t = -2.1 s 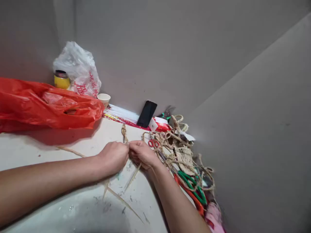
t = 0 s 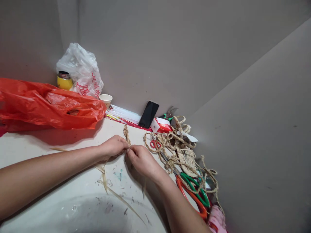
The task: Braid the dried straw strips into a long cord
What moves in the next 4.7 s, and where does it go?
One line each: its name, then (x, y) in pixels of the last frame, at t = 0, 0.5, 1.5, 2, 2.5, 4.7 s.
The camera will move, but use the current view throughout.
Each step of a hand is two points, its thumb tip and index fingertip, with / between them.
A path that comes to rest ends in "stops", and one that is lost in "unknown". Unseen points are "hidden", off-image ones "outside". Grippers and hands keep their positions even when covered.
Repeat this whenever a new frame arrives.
loose dried straw strip: (58, 150) (58, 150) hidden hidden hidden (136, 139)
left hand: (130, 148)/(124, 150) (132, 147)/(131, 151) (132, 149)/(129, 153) (129, 150)/(129, 155) (129, 148)/(127, 152) unknown
right hand: (130, 150)/(127, 159) (124, 168)/(124, 174) (129, 145)/(135, 153) (128, 146)/(134, 152) (129, 148)/(133, 151) (130, 145)/(126, 143)

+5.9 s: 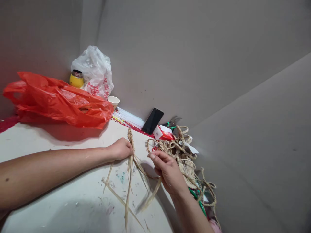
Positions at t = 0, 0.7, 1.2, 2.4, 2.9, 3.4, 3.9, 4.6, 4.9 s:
loose dried straw strip: (156, 188) (152, 192) (151, 189) (149, 183) (143, 181) (127, 182) (126, 181) hidden hidden
left hand: (134, 153)/(133, 156) (136, 152)/(132, 156) (136, 150)/(133, 154) (137, 151)/(132, 155) (139, 151)/(135, 156) (136, 152)/(134, 157) (138, 151)/(135, 152) (136, 151)/(135, 147) (134, 151)/(136, 151)
right hand: (150, 154)/(150, 156) (147, 157)/(145, 156) (142, 156)/(143, 157) (141, 152)/(139, 156) (140, 155)/(136, 162) (133, 156)/(131, 163) (136, 152)/(135, 163) (136, 148)/(136, 157) (136, 149)/(140, 158)

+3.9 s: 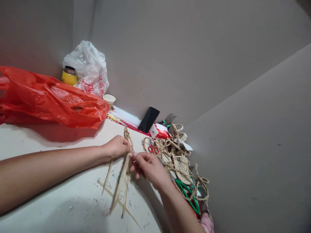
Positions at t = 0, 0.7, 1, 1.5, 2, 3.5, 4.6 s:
left hand: (134, 150)/(132, 151) (132, 150)/(131, 146) (130, 151)/(132, 151) (128, 150)/(129, 154) (131, 172)/(143, 155) (133, 154)/(129, 158) (134, 157)/(131, 158)
right hand: (132, 152)/(131, 163) (132, 148)/(132, 157) (132, 149)/(136, 157) (130, 153)/(131, 157) (130, 152)/(136, 159) (132, 155)/(136, 164) (123, 190)/(126, 200)

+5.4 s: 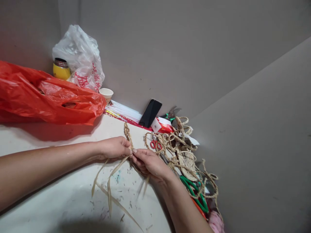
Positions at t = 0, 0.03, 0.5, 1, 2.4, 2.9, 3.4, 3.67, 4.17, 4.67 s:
left hand: (135, 155)/(131, 158) (134, 155)/(130, 158) (131, 158)/(127, 162) (127, 221)/(125, 221) (130, 156)/(126, 161) (135, 158)/(129, 160) (137, 156)/(131, 157) (135, 158)/(130, 161) (132, 163)/(128, 168) (126, 210)/(116, 210)
right hand: (132, 150)/(136, 162) (132, 150)/(137, 162) (132, 150)/(136, 161) (131, 153)/(131, 159) (134, 157)/(136, 167) (128, 173)/(127, 185) (132, 149)/(132, 162) (132, 151)/(136, 164) (131, 153)/(140, 166) (132, 155)/(132, 161)

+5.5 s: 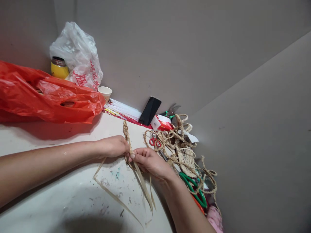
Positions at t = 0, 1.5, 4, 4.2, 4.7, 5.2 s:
braided straw cord: (128, 139) (129, 140) (125, 130) (128, 137) (127, 139) (128, 140)
right hand: (130, 154)/(131, 162) (139, 153)/(139, 165) (135, 154)/(137, 161) (134, 154)/(134, 160) (128, 157)/(130, 165) (131, 158)/(136, 167)

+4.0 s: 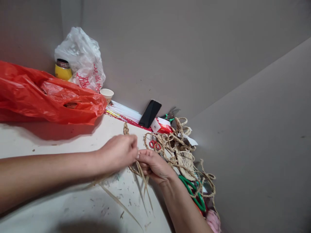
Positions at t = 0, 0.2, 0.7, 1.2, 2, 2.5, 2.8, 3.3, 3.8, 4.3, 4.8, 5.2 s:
braided straw cord: (126, 131) (129, 139) (129, 141) (129, 142) (128, 142) (128, 141) (128, 140) (125, 140) (128, 140) (127, 142) (132, 149) (131, 147)
right hand: (136, 155)/(138, 162) (135, 156)/(135, 162) (129, 159)/(131, 166) (132, 159)/(136, 169) (131, 166)/(130, 176) (142, 153)/(143, 168) (164, 136)/(157, 142) (126, 153)/(128, 163) (127, 158)/(129, 164) (127, 158)/(135, 166) (131, 159)/(136, 163) (133, 157)/(135, 160)

